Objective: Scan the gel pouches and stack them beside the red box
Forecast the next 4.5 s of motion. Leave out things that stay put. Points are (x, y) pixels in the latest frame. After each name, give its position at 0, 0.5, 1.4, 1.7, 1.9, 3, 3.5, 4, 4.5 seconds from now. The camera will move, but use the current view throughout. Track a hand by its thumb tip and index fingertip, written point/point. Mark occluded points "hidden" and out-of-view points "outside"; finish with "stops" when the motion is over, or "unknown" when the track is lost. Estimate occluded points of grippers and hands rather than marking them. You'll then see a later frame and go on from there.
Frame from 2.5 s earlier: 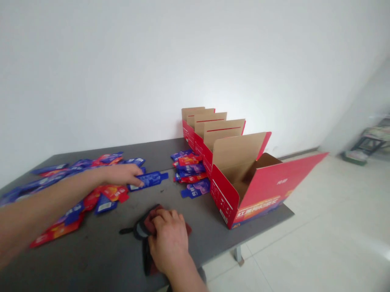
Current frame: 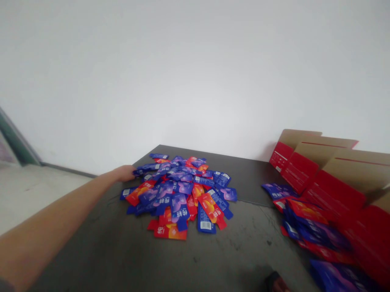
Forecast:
blue and purple gel pouch: (145, 170) (123, 181) outside outside outside outside outside outside outside
left hand: (136, 180)/(134, 180) (127, 185)/(126, 186) (221, 288)/(218, 282) outside outside outside outside outside outside/(221, 290)

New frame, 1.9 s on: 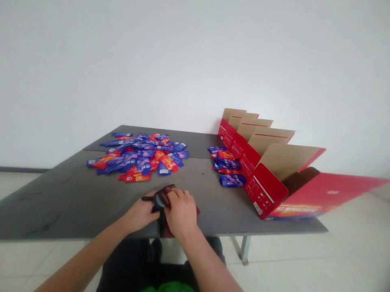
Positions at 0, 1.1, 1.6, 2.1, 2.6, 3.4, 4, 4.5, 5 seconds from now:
black and dark red handheld scanner: (164, 208) (156, 215) (158, 216) (160, 214) (158, 213) (190, 202) (176, 202) (182, 199) (198, 200)
blue and purple gel pouch: (172, 207) (187, 209) (189, 207) (190, 205) (189, 204) (168, 206) (162, 206) (166, 206) (168, 205)
right hand: (169, 204)/(167, 195) (161, 211)/(158, 208) (161, 214)/(161, 209) (164, 209)/(163, 207) (164, 206)/(162, 202) (194, 199)/(190, 195) (180, 198)/(177, 193) (185, 196)/(182, 191) (203, 198)/(200, 192)

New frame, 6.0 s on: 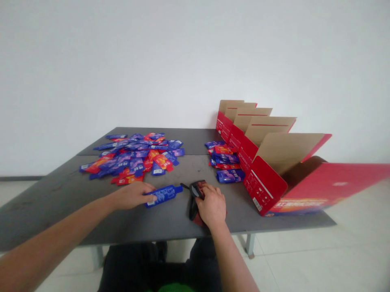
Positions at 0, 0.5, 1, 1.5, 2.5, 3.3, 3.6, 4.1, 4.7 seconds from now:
black and dark red handheld scanner: (197, 200) (197, 200) (156, 204) (170, 198) (169, 195) (175, 193) (149, 208) (149, 208) (164, 200)
blue and purple gel pouch: (162, 195) (162, 199) (148, 205) (155, 202) (155, 202) (158, 199) (178, 192) (178, 192) (153, 202)
left hand: (157, 197)/(154, 201) (153, 198)/(157, 194) (151, 209)/(157, 194) (154, 208)/(158, 192) (152, 208)/(157, 193) (154, 208)/(157, 193) (150, 207)/(157, 194) (149, 207)/(158, 193) (152, 207)/(157, 193)
right hand: (201, 197)/(199, 192) (202, 197)/(199, 192) (158, 197)/(157, 190) (170, 193)/(169, 188) (170, 189)/(168, 185) (178, 189)/(175, 185) (156, 199)/(154, 195) (155, 201)/(154, 196) (167, 194)/(165, 190)

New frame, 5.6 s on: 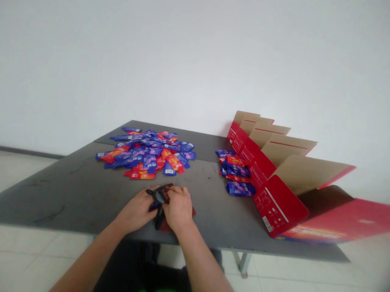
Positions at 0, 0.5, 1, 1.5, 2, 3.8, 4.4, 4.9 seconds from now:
black and dark red handheld scanner: (162, 206) (200, 201) (199, 202) (199, 201) (180, 206) stops
blue and purple gel pouch: (155, 206) (171, 199) (172, 198) (178, 181) (189, 173) (237, 181) stops
left hand: (158, 207)/(167, 195) (161, 208)/(165, 193) (157, 201)/(168, 196) (169, 180)/(176, 181) (187, 174)/(183, 175) (114, 158)/(106, 155) (114, 160)/(117, 157) (111, 153)/(111, 152)
right hand: (168, 198)/(167, 195) (203, 199)/(203, 194) (203, 198)/(203, 193) (204, 198)/(203, 193) (181, 210)/(182, 202) (197, 216)/(184, 205) stops

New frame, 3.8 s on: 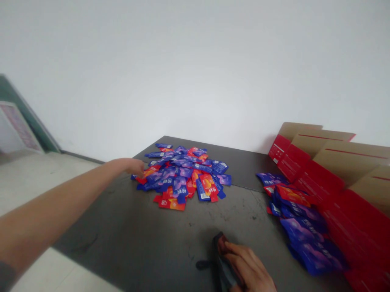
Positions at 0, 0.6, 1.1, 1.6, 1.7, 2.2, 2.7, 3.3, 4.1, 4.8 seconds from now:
black and dark red handheld scanner: (222, 261) (222, 262) (221, 266) (223, 277) (225, 277) (238, 274) (221, 247) (222, 250) (225, 247) (207, 254)
red and orange gel pouch: (148, 172) (148, 174) (144, 171) (155, 188) (174, 203) (209, 228) (205, 238) (206, 241) (206, 240) hidden
left hand: (146, 179)/(139, 175) (145, 180)/(148, 176) (143, 173)/(144, 171) (154, 191)/(151, 190) (170, 209)/(165, 204) (214, 237)/(207, 230) (210, 246)/(210, 237) (206, 250)/(211, 235) (205, 251)/(209, 232) (202, 249)/(209, 233)
right hand: (242, 284)/(221, 259) (240, 284)/(221, 258) (240, 288)/(219, 259) (236, 277)/(221, 259) (234, 276)/(222, 260) (247, 268)/(243, 252) (222, 240)/(220, 234) (226, 242)/(225, 233) (230, 241)/(228, 232) (212, 246)/(210, 238)

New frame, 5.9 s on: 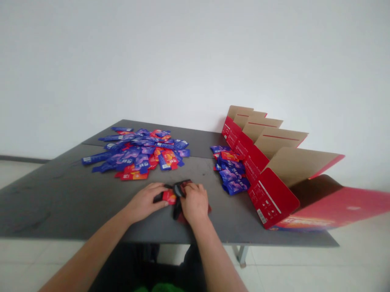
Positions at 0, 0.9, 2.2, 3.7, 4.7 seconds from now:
black and dark red handheld scanner: (180, 199) (163, 203) (195, 195) (203, 200) (181, 186)
red and orange gel pouch: (169, 196) (192, 195) (176, 195) hidden hidden
right hand: (183, 192)/(183, 189) (169, 195)/(167, 192) (197, 192)/(195, 189) (208, 197)/(206, 192) (183, 183)/(180, 178)

